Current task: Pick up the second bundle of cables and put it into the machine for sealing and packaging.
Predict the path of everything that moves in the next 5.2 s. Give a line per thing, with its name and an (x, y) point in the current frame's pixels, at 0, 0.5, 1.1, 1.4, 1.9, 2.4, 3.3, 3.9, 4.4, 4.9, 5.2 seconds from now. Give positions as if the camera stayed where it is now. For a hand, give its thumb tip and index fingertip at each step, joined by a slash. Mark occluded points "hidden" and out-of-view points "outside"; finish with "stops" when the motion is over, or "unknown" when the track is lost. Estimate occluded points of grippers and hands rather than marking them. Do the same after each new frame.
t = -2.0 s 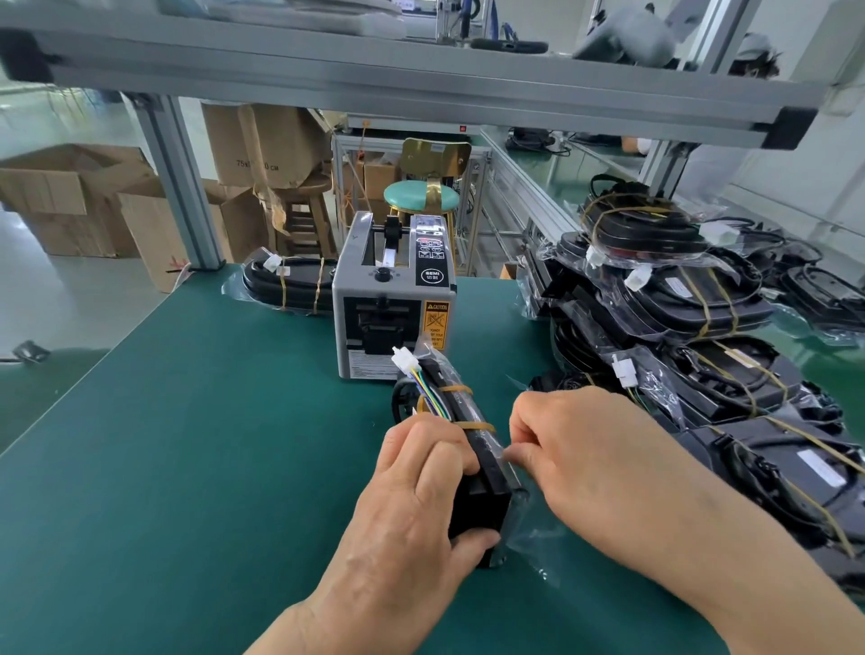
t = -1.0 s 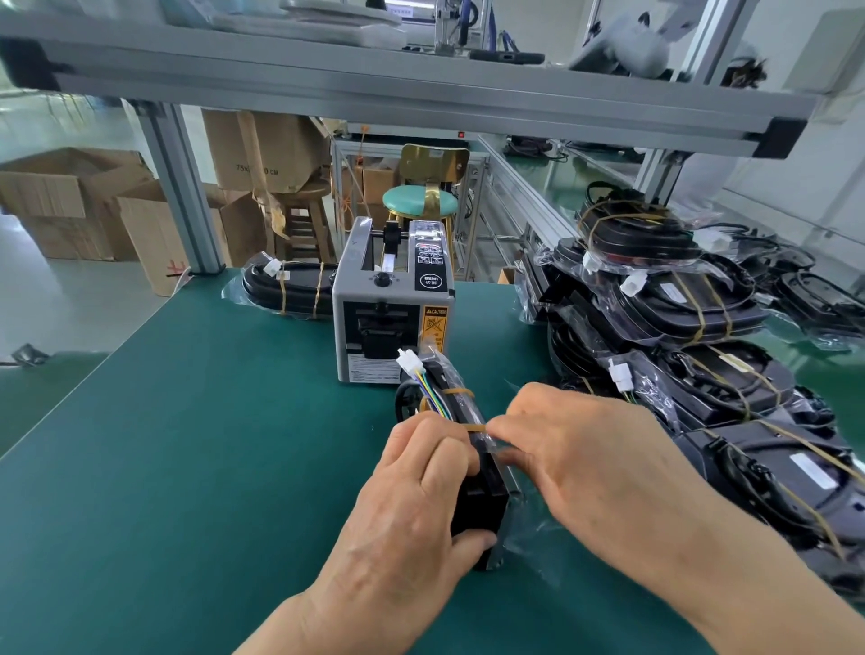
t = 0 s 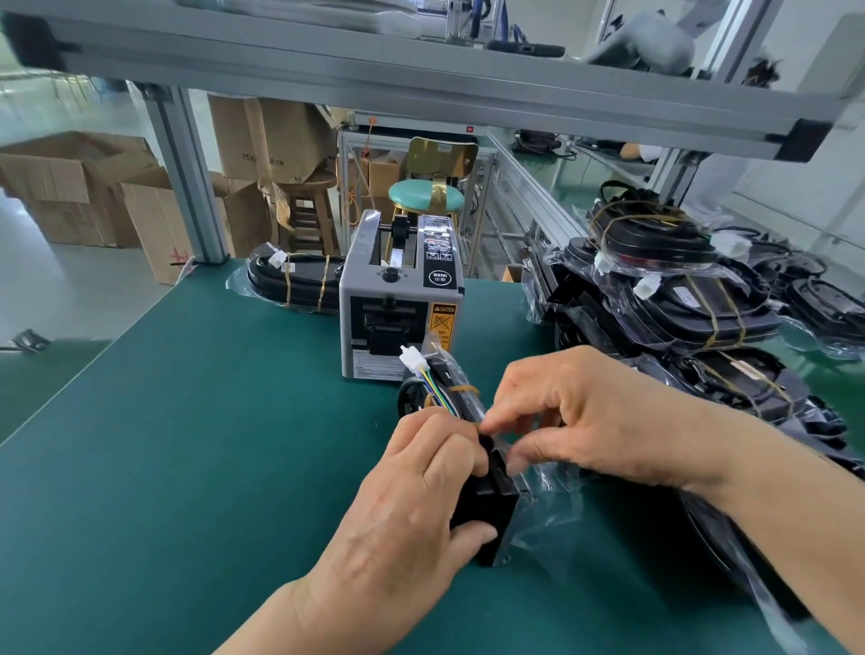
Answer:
bagged black and red lamp with bundled cable: (470, 456) (470, 451) (473, 441) (479, 437) (480, 439) (477, 441) (477, 434) (469, 437) (472, 433) (470, 438) (477, 435)
left hand: (495, 545)/(478, 474) (493, 541)/(485, 474) (480, 521)/(481, 474) (483, 516)/(487, 465) (480, 515)/(487, 468) (479, 509)/(483, 467) (478, 501)/(489, 458) (366, 344)/(374, 348) (394, 320)/(393, 328) (383, 327)/(384, 342) (394, 332)/(385, 331)
right hand: (500, 468)/(481, 442) (527, 430)/(526, 452) (506, 392)/(510, 404) (545, 379)/(519, 386) (490, 429)/(498, 424) (506, 397)/(517, 418) (519, 452)/(516, 405) (489, 454)/(512, 454) (515, 422)/(528, 440) (511, 434)/(522, 455) (516, 436)/(530, 452)

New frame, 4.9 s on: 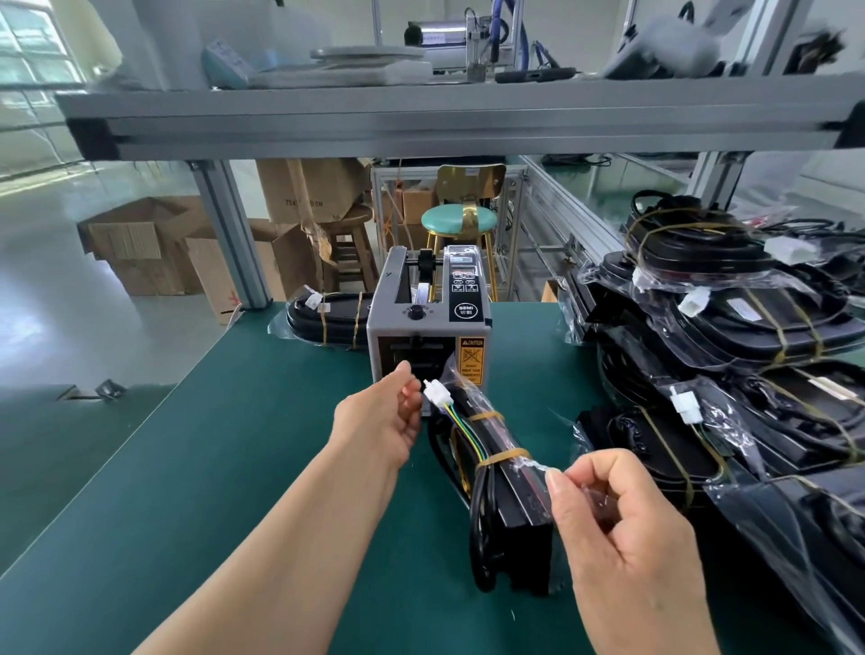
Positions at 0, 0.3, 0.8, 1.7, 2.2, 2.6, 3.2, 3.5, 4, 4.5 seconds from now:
left hand: (411, 363)/(412, 379) (422, 368)/(413, 368) (520, 477)/(491, 491) (531, 494)/(520, 507) (520, 496)/(504, 510) (507, 495)/(500, 505) (519, 482)/(496, 471) (531, 487)/(504, 471) (526, 484)/(511, 457) (497, 446)/(516, 464)
right hand: (541, 481)/(555, 504) (547, 483)/(563, 501) (544, 474)/(566, 505) (539, 479)/(557, 506) (537, 482)/(553, 508) (528, 479)/(545, 508) (529, 480)/(548, 509) (536, 476)/(555, 502) (510, 512)/(543, 484) (514, 519)/(539, 494)

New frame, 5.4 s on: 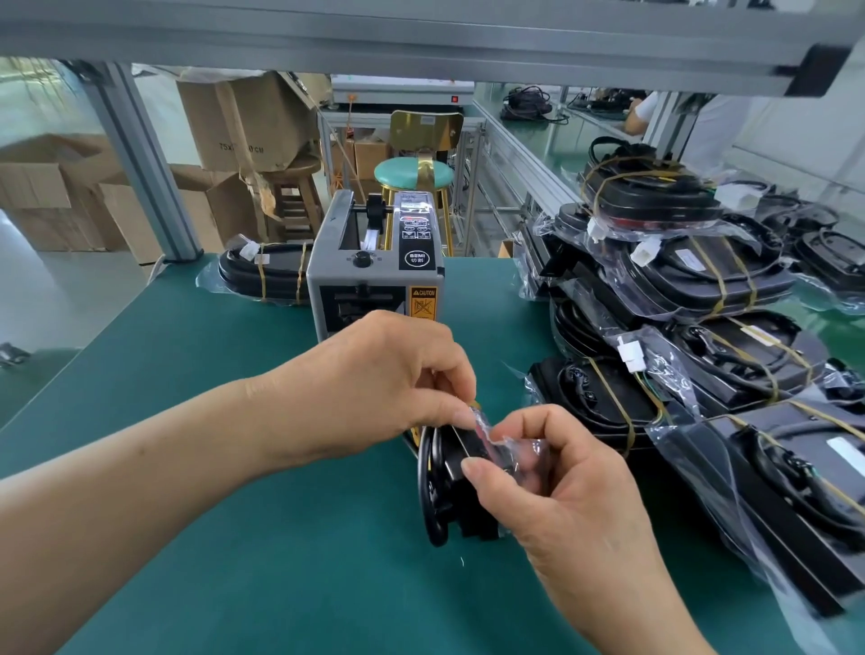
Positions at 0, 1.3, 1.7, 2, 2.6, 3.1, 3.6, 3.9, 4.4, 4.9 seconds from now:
bagged black and red lamp with bundled cable: (462, 446) (358, 469) (418, 482) (432, 476) (421, 505) (419, 488) (403, 495) (419, 497) (433, 507) (420, 514)
left hand: (477, 421)/(472, 408) (266, 455)/(268, 431) (342, 424)/(388, 385) (357, 394)/(364, 387) (379, 313)/(397, 308) (381, 466)/(378, 461) (363, 314)/(367, 329) (368, 314)/(363, 314) (427, 393)/(402, 412) (408, 415)/(390, 431)
right hand: (463, 477)/(485, 447) (352, 527)/(372, 542) (459, 486)/(492, 499) (388, 488)/(411, 371) (397, 454)/(364, 357) (385, 440)/(384, 345) (354, 454)/(407, 420) (385, 450)/(430, 417) (404, 485)/(427, 430) (378, 484)/(419, 442)

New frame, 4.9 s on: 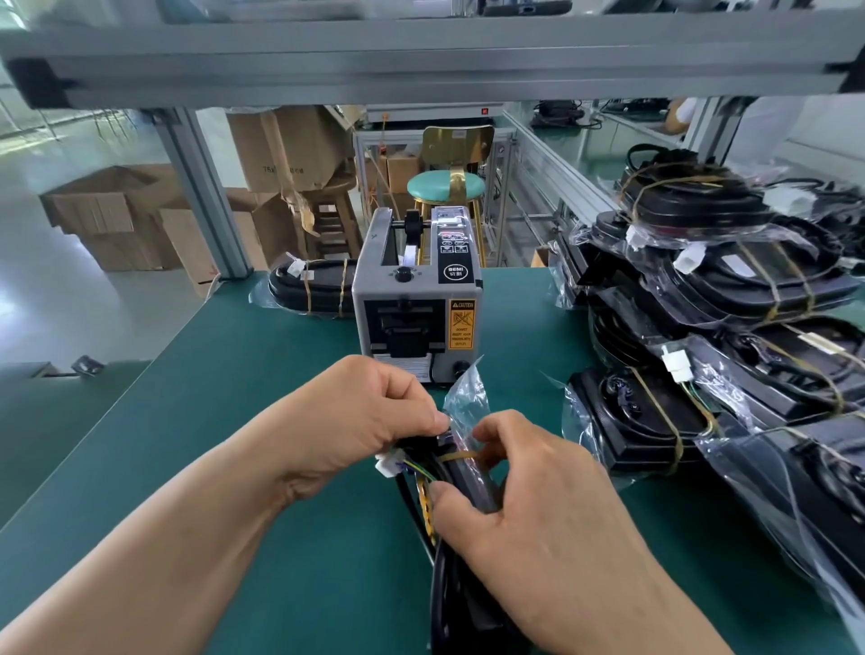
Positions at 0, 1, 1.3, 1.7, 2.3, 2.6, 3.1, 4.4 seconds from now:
bagged black and red lamp with bundled cable: (466, 520) (466, 520) (469, 516) (482, 513) (438, 519) (425, 524) (375, 491) (301, 431)
left hand: (451, 424)/(435, 439) (453, 433)/(435, 402) (466, 441)/(444, 398) (446, 405)/(446, 407) (365, 392)/(378, 436) (315, 446)/(308, 462) (258, 444)/(250, 457) (62, 414)/(143, 351)
right hand: (427, 489)/(464, 450) (422, 492)/(456, 451) (414, 487)/(450, 427) (418, 494)/(486, 357) outside outside/(276, 641) outside/(372, 623) (258, 377)/(267, 381)

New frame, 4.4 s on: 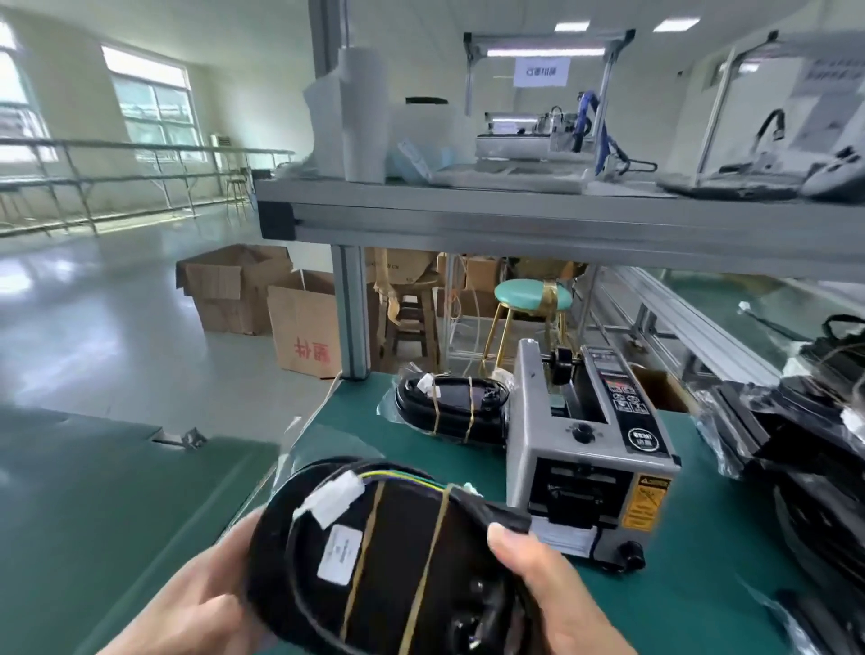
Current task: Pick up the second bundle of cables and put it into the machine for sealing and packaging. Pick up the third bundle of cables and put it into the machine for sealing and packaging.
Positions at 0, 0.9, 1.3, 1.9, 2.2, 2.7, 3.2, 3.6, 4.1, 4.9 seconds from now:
bagged black and red lamp with bundled cable: (392, 560) hidden hidden hidden hidden hidden (368, 395) stops

